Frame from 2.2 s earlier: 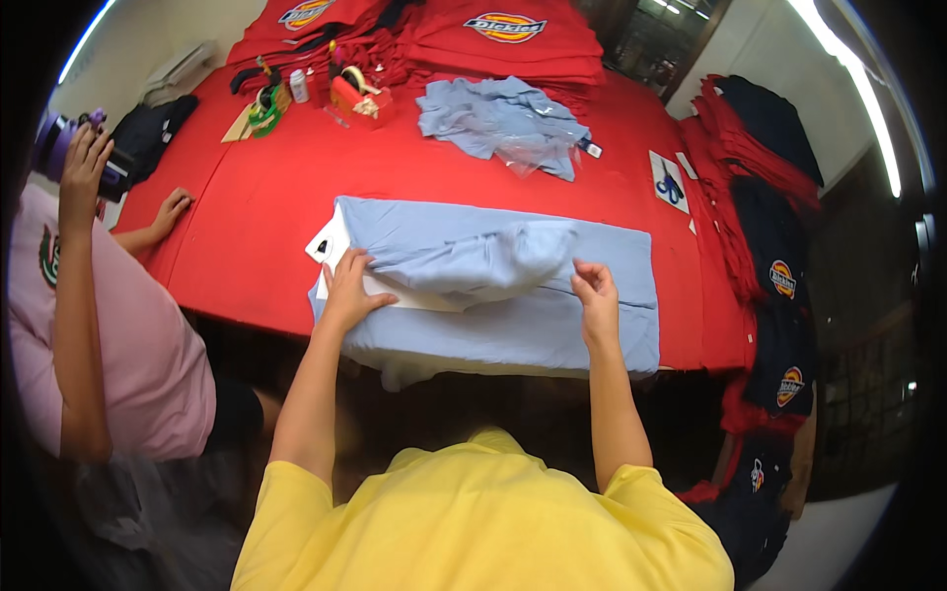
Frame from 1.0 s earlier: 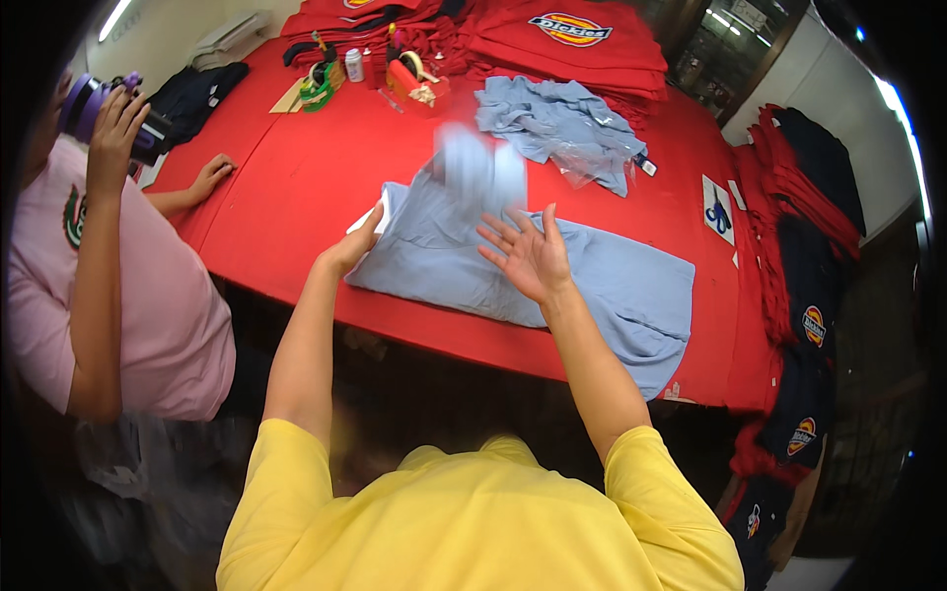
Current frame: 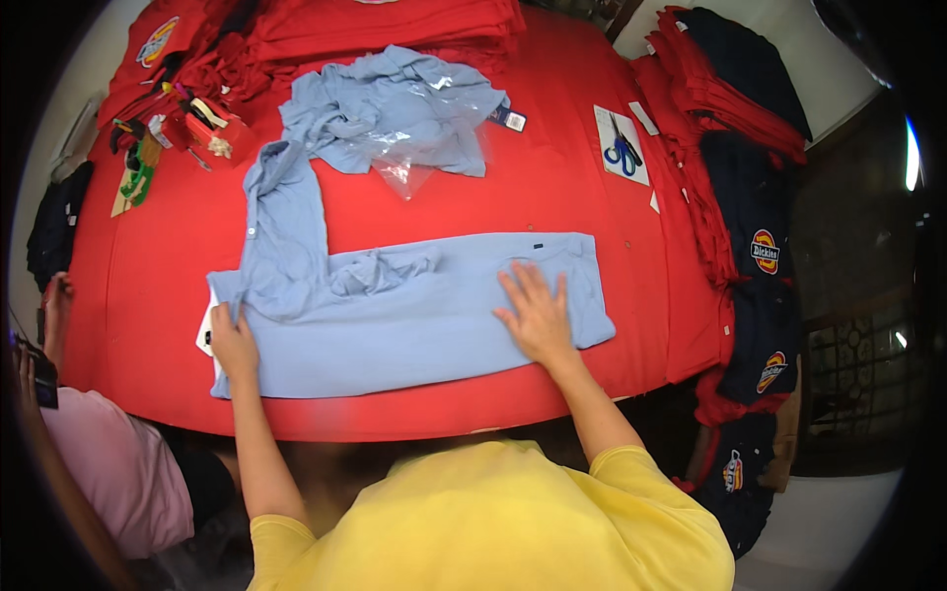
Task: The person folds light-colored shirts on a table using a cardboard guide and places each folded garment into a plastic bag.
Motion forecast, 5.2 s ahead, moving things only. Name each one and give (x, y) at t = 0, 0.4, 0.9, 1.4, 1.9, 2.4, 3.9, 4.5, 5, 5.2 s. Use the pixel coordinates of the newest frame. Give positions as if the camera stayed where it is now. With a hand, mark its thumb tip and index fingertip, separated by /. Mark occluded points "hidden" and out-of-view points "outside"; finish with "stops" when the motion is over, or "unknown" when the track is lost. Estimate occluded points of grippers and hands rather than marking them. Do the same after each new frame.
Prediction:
light blue shirt: (414, 315) (385, 323) (351, 329) (360, 314) (384, 316) (405, 318) (356, 320) (280, 317) (299, 326) (317, 324)
left hand: (236, 306)/(229, 304) (253, 319)/(237, 308) (255, 327)/(238, 294) (242, 313)/(244, 296) (307, 336)/(291, 324) (425, 331)/(416, 301) (452, 320)/(421, 294) (226, 325)/(207, 319) (243, 347)/(228, 348) (283, 366)/(266, 373)
right hand: (504, 307)/(512, 274) (525, 262)/(529, 235) (282, 162)/(271, 159) (418, 352)/(392, 328) (419, 312)/(402, 293) (574, 287)/(588, 271) (486, 308)/(478, 270) (499, 309)/(475, 270) (358, 300)/(351, 257) (334, 304)/(327, 254)

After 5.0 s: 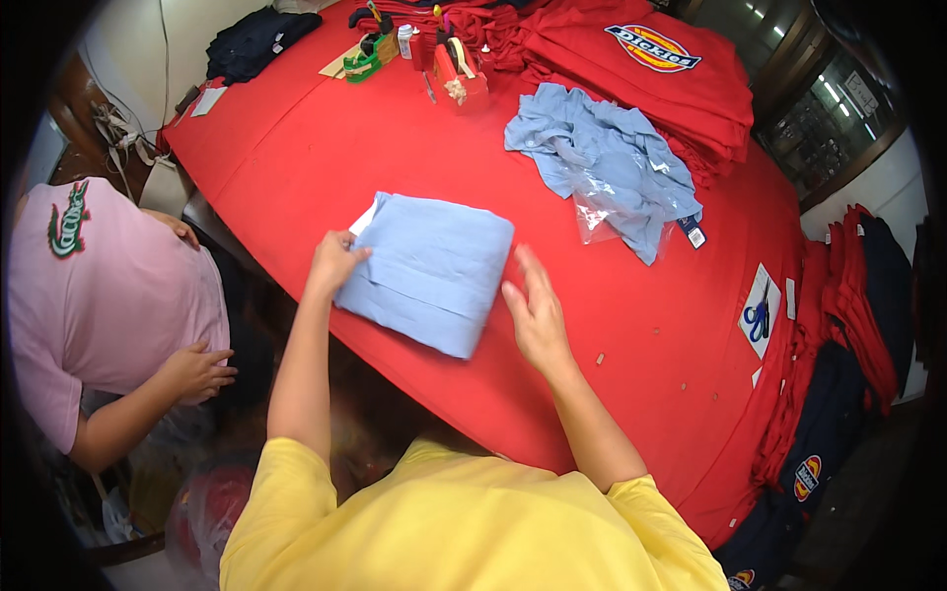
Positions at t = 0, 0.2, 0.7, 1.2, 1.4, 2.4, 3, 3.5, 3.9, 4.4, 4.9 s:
light blue shirt: (426, 272) (446, 282) (479, 280) (484, 271) (477, 272) (483, 273) (482, 270) (482, 271) (479, 271) (479, 271) (458, 294)
clear plastic bag: (611, 205) (611, 205) (611, 205) (615, 194) (609, 194) (301, 182) (297, 174) stops
left hand: (368, 252)/(353, 243) (392, 291)/(373, 286) (385, 302)/(367, 285) (422, 320)/(409, 303) (415, 318)/(407, 305) (296, 183)/(282, 194) (420, 340)/(431, 299) (424, 328)/(408, 310) (415, 320)/(408, 324) (419, 324)/(395, 321) (387, 318)/(385, 310)
right hand: (502, 289)/(517, 253) (474, 278)/(496, 236) (415, 319)/(419, 274) (600, 230)/(607, 212) (612, 218)/(621, 211) (551, 344)/(574, 306) (473, 270)/(489, 228) (541, 344)/(547, 338) (530, 336)/(533, 347) (525, 342)/(550, 311) (506, 375)/(491, 355)

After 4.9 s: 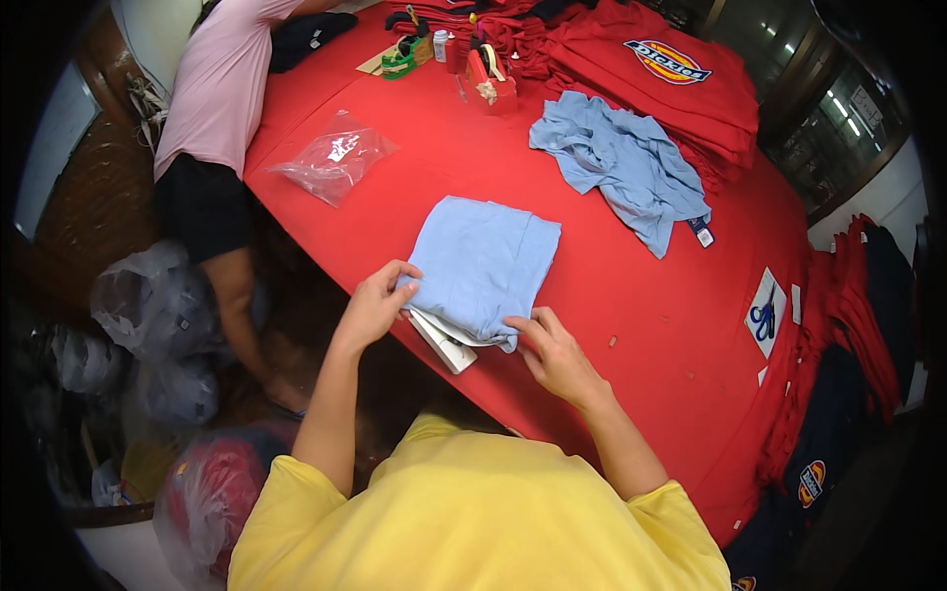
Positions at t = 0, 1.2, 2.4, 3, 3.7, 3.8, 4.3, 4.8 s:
light blue shirt: (482, 269) (382, 195) (278, 161) stops
light blue shirt: (621, 163) (621, 163) (621, 163) (621, 163) (623, 160) (624, 154) (561, 245) (554, 326)
left hand: (415, 286)/(413, 281) (373, 193)/(359, 179) (475, 243)/(475, 223) (498, 245)/(488, 219) (495, 244)/(488, 219) (496, 243)/(487, 219) (496, 304)/(491, 271) (325, 285)/(333, 277)
right hand: (524, 347)/(511, 325) (417, 147)/(432, 126) (643, 278)/(651, 268) (642, 290)/(655, 277) (644, 209)/(646, 199) (643, 198)/(641, 186) (591, 248)/(600, 226) (761, 328)/(739, 313)

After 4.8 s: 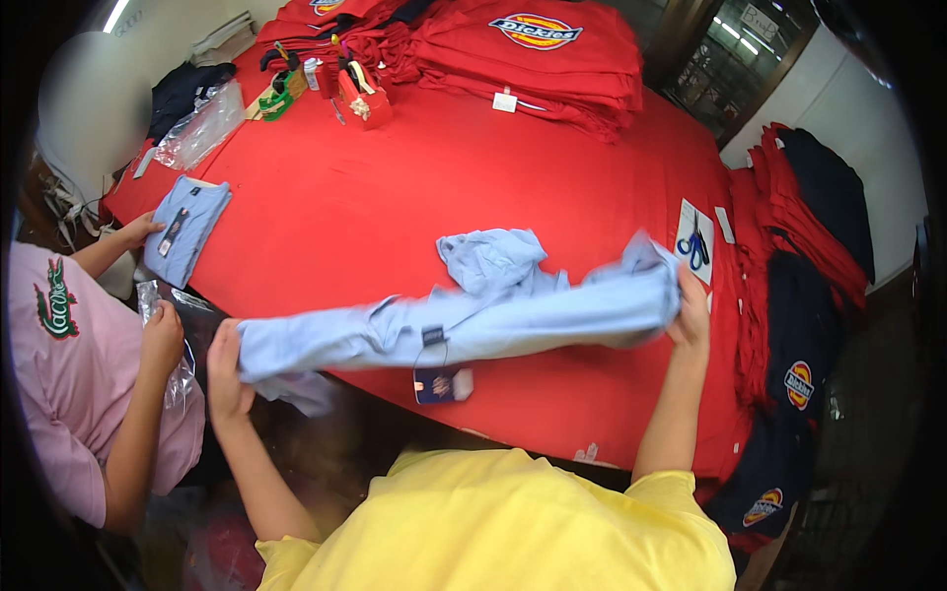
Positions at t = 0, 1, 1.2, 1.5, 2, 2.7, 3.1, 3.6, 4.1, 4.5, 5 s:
light blue shirt: (466, 318) (467, 300) (368, 345) (418, 118) (448, 230) (468, 256) (456, 274) (463, 275) (466, 264) (494, 231) (478, 271)
left hand: (243, 339)/(249, 329) (287, 293)/(304, 291) (185, 297)/(209, 277) (169, 35)/(178, 30) (235, 313)/(235, 285) (272, 342)/(270, 345) (320, 283)/(317, 269) (373, 208)/(372, 192) (402, 138)/(393, 146) (420, 119)/(415, 96) (359, 181)/(350, 166)
right hand: (689, 259)/(661, 251) (549, 252)/(560, 239) (514, 279)/(513, 272) (738, 88)/(739, 85) (694, 332)/(701, 330) (622, 394)/(627, 393) (596, 335)/(610, 317) (611, 241)/(609, 226) (602, 207)/(604, 201) (649, 193)/(651, 188) (594, 231)/(605, 217)

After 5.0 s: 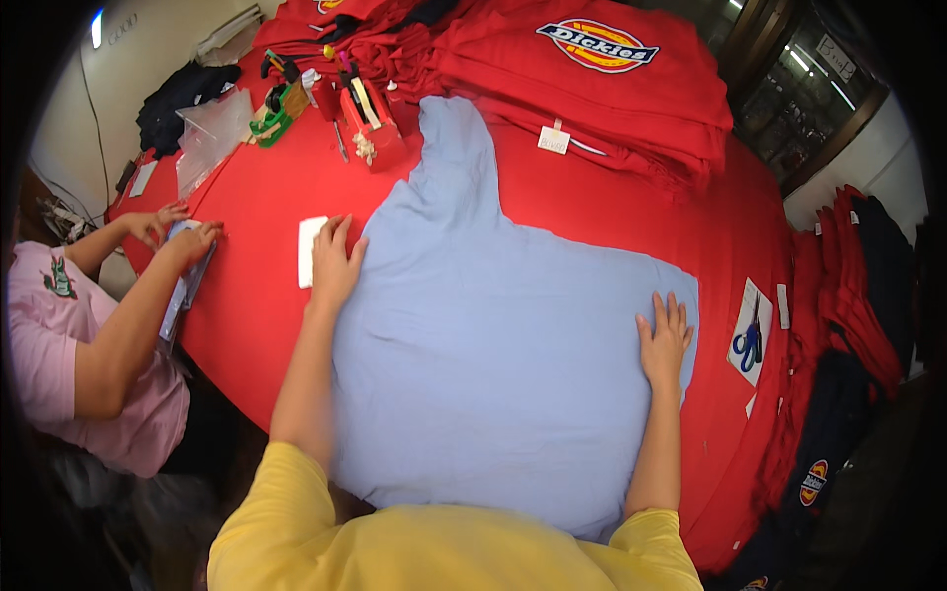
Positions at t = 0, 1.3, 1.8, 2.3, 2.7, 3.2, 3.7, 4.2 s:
light blue shirt: (503, 362) (490, 377) (491, 379) (480, 389) (461, 398) (483, 391) (483, 392) (469, 366)
left hand: (365, 242)/(353, 219) (368, 301)/(362, 271) (386, 279)/(371, 235) (302, 412)/(287, 403) (294, 416)/(284, 399) (339, 411)/(335, 407) (323, 413)/(324, 412) (337, 429)/(335, 427)
right hand: (643, 319)/(659, 299) (639, 455)/(663, 437) (617, 496)/(648, 484) (609, 535)/(619, 541) (622, 535)/(631, 535) (600, 474)/(621, 461) (738, 364)/(739, 355) (770, 326)/(771, 318)

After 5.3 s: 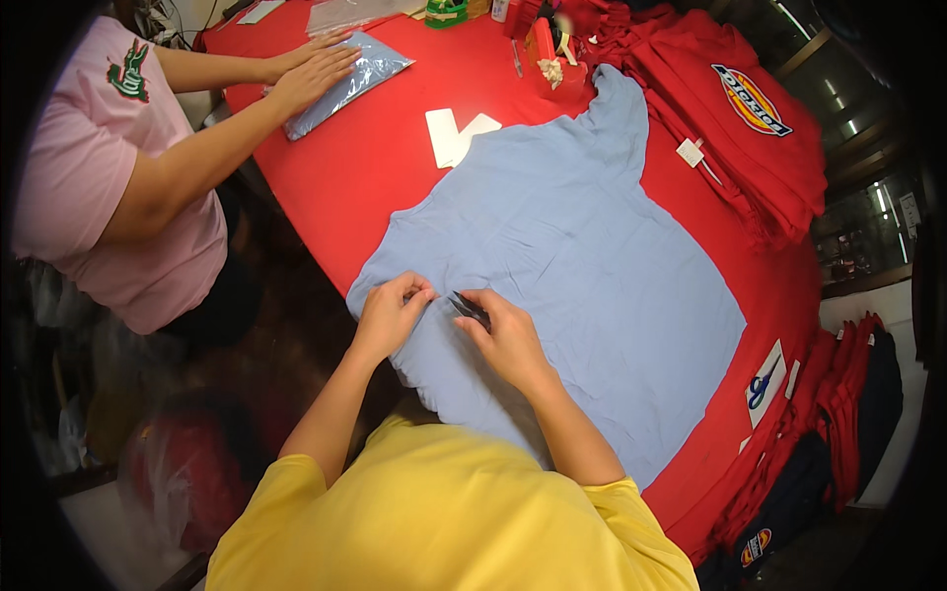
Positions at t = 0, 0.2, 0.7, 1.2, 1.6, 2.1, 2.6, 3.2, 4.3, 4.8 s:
small black thread snips: (469, 307) (455, 309) (442, 308) (474, 318) (460, 339) (509, 175) (531, 175) hidden hidden hidden
left hand: (427, 292)/(426, 292) (429, 292)/(426, 292) (428, 293)/(425, 293) (413, 304)/(412, 296) (416, 305)/(411, 302) (424, 308)/(416, 309) (385, 293)/(380, 292) (371, 302)/(372, 295) (418, 151)/(402, 129) unknown
right hand: (462, 320)/(470, 297) (450, 319)/(457, 303) (443, 318)/(452, 308) (465, 334)/(471, 312) (460, 354)/(462, 334) (524, 187)/(519, 158) (532, 191)/(534, 161) (766, 392)/(778, 385) (702, 356)/(710, 347) (696, 354)/(708, 345)

